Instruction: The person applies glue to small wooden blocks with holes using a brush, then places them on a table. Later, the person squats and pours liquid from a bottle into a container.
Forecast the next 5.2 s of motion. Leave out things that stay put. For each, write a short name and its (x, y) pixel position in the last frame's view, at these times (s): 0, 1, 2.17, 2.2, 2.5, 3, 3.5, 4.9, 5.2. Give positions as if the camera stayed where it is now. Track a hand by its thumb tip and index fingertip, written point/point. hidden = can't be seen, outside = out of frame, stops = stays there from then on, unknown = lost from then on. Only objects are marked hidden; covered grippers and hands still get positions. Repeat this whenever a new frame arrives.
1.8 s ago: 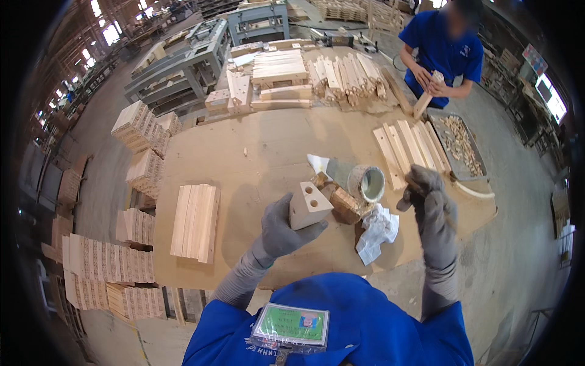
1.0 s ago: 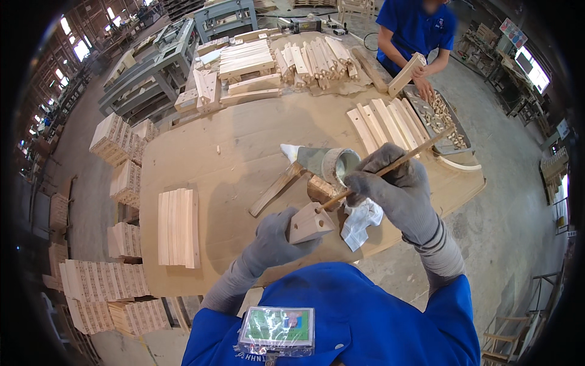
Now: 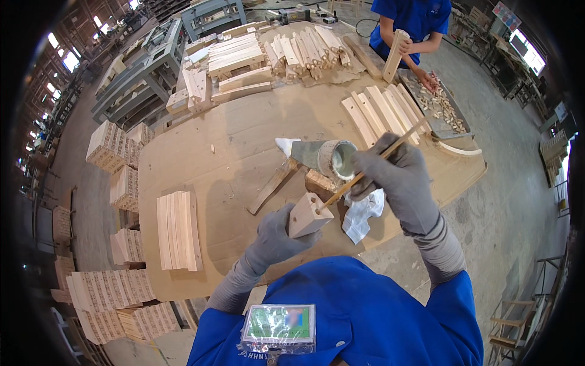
wooden block with drilled holes: (309, 216) (306, 216) (295, 210) (289, 207) (294, 188) (394, 115) (364, 111) hidden hidden
thin wooden glue stick: (373, 166) (386, 167) (388, 174) (391, 174) (361, 221) (407, 137) (390, 161) (297, 203) (297, 203)
glue cup with flat handle: (334, 158) (334, 158) (334, 158) (334, 158) (334, 158) (334, 158) (334, 158) (340, 167) (403, 274)
left hand: (317, 237)/(305, 207) (315, 235)/(299, 207) (310, 228)/(299, 205) (306, 224)/(296, 204) (302, 190)/(287, 164) (302, 192)/(287, 167) (282, 212)/(275, 200) (290, 181)/(300, 175) (385, 290)/(387, 296)
right hand: (359, 160)/(357, 161) (361, 183)/(365, 171) (401, 176)/(400, 164) (409, 173)/(406, 162) (334, 246)/(342, 210) (401, 132)/(410, 123) (371, 182)/(369, 156) (404, 280)/(403, 273) (401, 304)/(400, 299)

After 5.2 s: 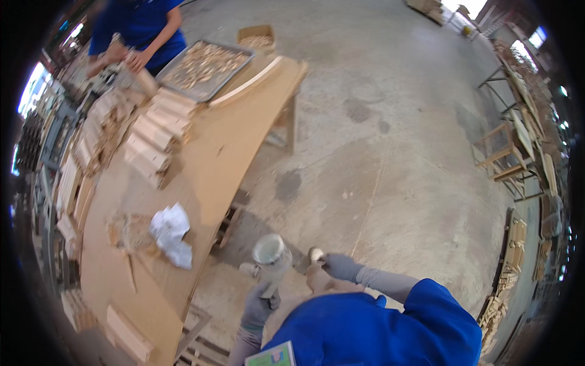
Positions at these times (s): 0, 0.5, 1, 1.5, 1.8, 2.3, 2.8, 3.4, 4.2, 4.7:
glue cup with flat handle: (271, 256) (299, 291) (292, 299) (297, 319) (319, 309) (269, 302) (230, 284) (223, 282) (232, 281) (237, 281)
plastic bottle of amber liquid: hidden hidden hidden hidden hidden (207, 265) (211, 243) (209, 240) (248, 245) (248, 245)
left hand: (264, 283)/(273, 286) (303, 294)/(309, 293) (273, 289)/(280, 287) (305, 325)/(309, 318) (326, 308)/(331, 301) (283, 308)/(284, 304) (243, 295)/(241, 293) (230, 296)/(227, 293) (231, 297)/(228, 291) (237, 288)/(230, 290)
right hand: (323, 267)/(321, 262) (344, 294)/(340, 285) (343, 300)/(336, 294) (333, 303)/(326, 300) (340, 286)/(338, 284) (291, 254)/(293, 257) (218, 234)/(211, 226) (207, 232)/(200, 226) (236, 239)/(222, 230) (207, 234)/(200, 225)

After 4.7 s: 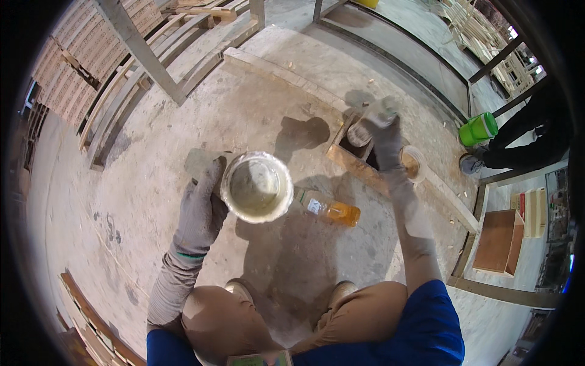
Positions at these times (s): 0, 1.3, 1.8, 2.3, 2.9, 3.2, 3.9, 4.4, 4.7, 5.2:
glue cup with flat handle: (254, 186) (269, 203) (296, 191) (292, 207) (289, 219) (293, 217) (293, 218) (286, 209) (278, 206) (276, 193)
clear plastic bottle with green ring: (373, 122) (406, 173) (425, 185) (421, 207) (421, 233) (420, 225) (402, 221) (372, 218) (370, 224) (345, 232)
left hand: (229, 183)/(222, 156) (232, 190)/(237, 189) (257, 162)/(253, 161) (250, 174)/(251, 182) (241, 189)/(247, 185) (242, 187)/(247, 183) (245, 191)/(252, 170) (242, 182)/(253, 152) (236, 181)/(251, 156) (241, 168)/(237, 148)
right hand: (365, 119)/(383, 108) (414, 170)/(393, 148) (433, 172)/(425, 157) (429, 186)/(429, 180) (428, 194)/(447, 191) (435, 188)/(462, 186) (413, 187)/(431, 169) (380, 200)/(403, 170) (384, 200)/(395, 178) (367, 218)/(366, 186)

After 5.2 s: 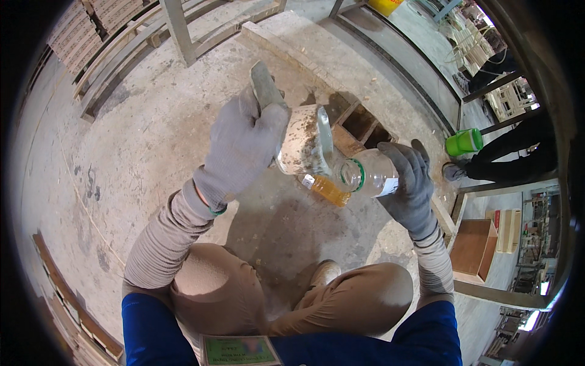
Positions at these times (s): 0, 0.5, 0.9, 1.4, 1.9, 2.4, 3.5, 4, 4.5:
glue cup with flat handle: (303, 141) (295, 116) (290, 108) (303, 107) (300, 105) (314, 102) (331, 132) (335, 138) (336, 140)
plastic bottle of amber liquid: (325, 188) (325, 188) (325, 188) (317, 183) (369, 139) (524, 114) (536, 111) (518, 120) (511, 117)
clear plastic bottle with green ring: (376, 172) (393, 122) (370, 118) (373, 115) (373, 115) (373, 115) (373, 115) hidden hidden
left hand: (279, 109)/(270, 96) (261, 93)/(260, 81) (256, 89)/(250, 79) (273, 94)/(277, 95) (262, 92)/(269, 99) (270, 89)/(284, 87) (292, 113)/(298, 119) (297, 114)/(300, 131) (299, 117)/(298, 126)
right hand: (374, 183)/(383, 147) (391, 124)/(409, 113) (355, 122)/(380, 116) (324, 204)/(337, 181) (368, 167)/(387, 136) (489, 102)/(508, 77) (492, 100)/(493, 67) (483, 107)/(481, 82) (480, 108)/(481, 81)

